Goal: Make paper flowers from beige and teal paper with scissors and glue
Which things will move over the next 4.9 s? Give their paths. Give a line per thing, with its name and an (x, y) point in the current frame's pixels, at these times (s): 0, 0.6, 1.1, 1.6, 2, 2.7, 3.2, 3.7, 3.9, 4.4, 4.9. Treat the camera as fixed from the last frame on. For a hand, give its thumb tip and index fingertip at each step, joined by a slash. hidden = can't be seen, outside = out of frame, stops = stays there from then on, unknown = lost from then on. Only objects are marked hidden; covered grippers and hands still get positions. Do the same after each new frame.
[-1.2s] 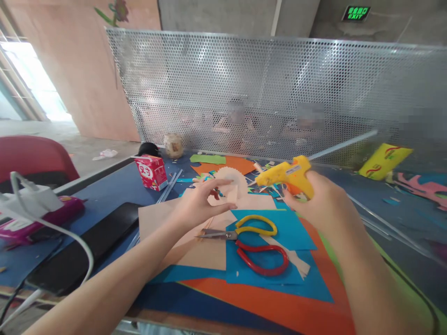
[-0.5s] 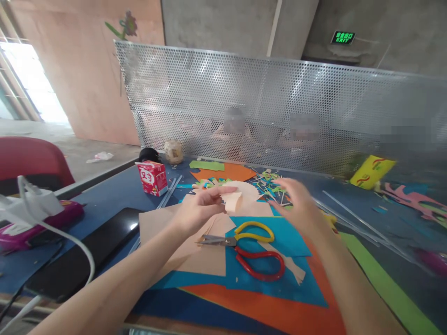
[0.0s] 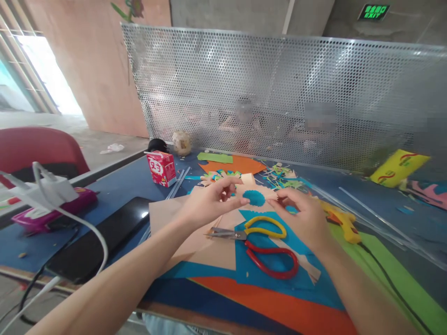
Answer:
serrated beige paper disc with teal center and tab: (254, 198) (261, 208) (262, 209) (253, 203) (245, 209) (262, 209) (266, 218) (256, 215) (252, 212) (248, 220) (252, 223)
left hand: (245, 202)/(242, 189) (246, 212)/(250, 210) (248, 215)/(252, 210) unknown
right hand: (271, 198)/(272, 201) (283, 210)/(271, 209) (283, 212)/(272, 208) (268, 205)/(267, 207) (257, 207)/(261, 210) (274, 210)/(271, 211) (279, 220)/(268, 218) (271, 219)/(263, 217) (261, 215)/(257, 211) (253, 211)/(252, 202) (254, 209)/(255, 214)

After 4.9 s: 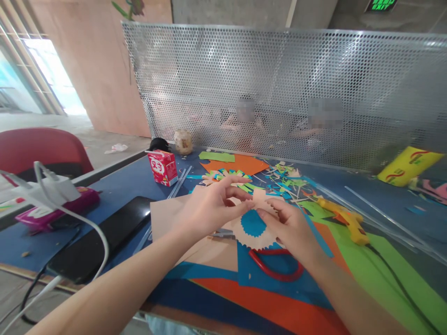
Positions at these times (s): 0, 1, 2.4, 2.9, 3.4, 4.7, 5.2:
serrated beige paper disc with teal center and tab: (254, 223) (253, 232) (252, 237) (255, 229) (264, 212) (261, 210) (261, 204)
left hand: (253, 205)/(249, 183) (255, 204)/(251, 186) (253, 199)/(245, 185) (234, 176)/(225, 184) (214, 236)/(217, 227) (244, 191)/(240, 195) (245, 195)/(239, 194)
right hand: (257, 209)/(258, 214) (254, 212)/(265, 227) (250, 217)/(264, 230) (254, 211)/(256, 219) (268, 200)/(273, 208) (267, 200)/(267, 199) (270, 205)/(262, 205)

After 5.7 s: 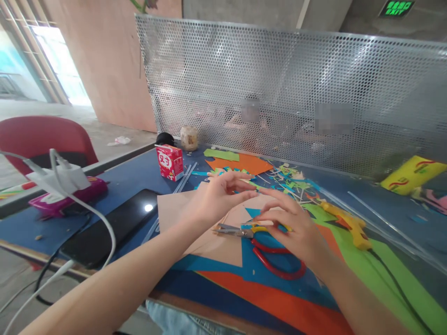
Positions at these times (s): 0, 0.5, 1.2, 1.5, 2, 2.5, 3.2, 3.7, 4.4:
left hand: (257, 194)/(252, 178) (253, 193)/(252, 180) (245, 177)/(245, 170) (247, 180)/(246, 171) (229, 160)/(233, 156) (254, 187)/(259, 183) (264, 211)/(267, 201) (264, 211)/(272, 201) (265, 213)/(273, 201)
right hand: (266, 219)/(256, 223) (264, 221)/(253, 225) (265, 215)/(258, 217) (266, 209)/(268, 214) (270, 211)/(272, 216) (271, 206)/(269, 195) (271, 214)/(263, 206) (271, 211)/(267, 211) (294, 195)/(286, 196)

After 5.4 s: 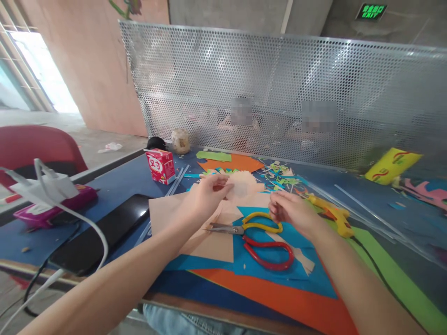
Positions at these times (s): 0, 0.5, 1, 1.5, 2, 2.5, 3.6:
serrated beige paper disc with teal center and tab: (241, 188) (233, 176) (232, 174) (232, 179) (242, 183) (243, 197) (242, 185)
left hand: (234, 186)/(230, 182) (226, 178)/(220, 178) (231, 181)/(227, 173) (225, 185)/(230, 182) (232, 190)/(240, 189) (235, 187)/(231, 170) (231, 197)/(246, 186)

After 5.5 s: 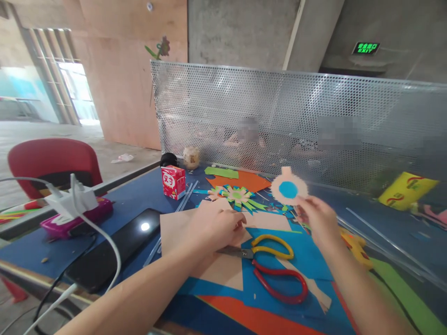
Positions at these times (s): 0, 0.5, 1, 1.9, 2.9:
serrated beige paper disc with teal center and tab: (288, 190) (292, 192) (283, 196) (270, 203) (267, 207)
right hand: (294, 197)/(299, 200) (296, 200)/(304, 199) (281, 206)/(288, 204) (274, 212)/(279, 206) (273, 212)/(281, 209)

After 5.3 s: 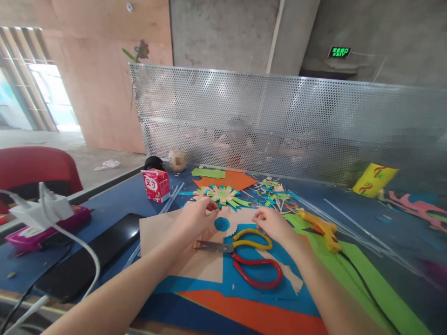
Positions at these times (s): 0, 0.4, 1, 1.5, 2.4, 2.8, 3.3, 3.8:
teal paper strip: (186, 194) (186, 194) (186, 194) (186, 194) (186, 194) (188, 193) (203, 180) (244, 196)
right hand: (255, 219)/(255, 222) (253, 221)/(253, 224) (253, 220)/(255, 222) (254, 221)/(255, 223) (255, 221)/(256, 224) (254, 221)/(256, 223) (251, 215)/(252, 218) (262, 198)/(267, 191)

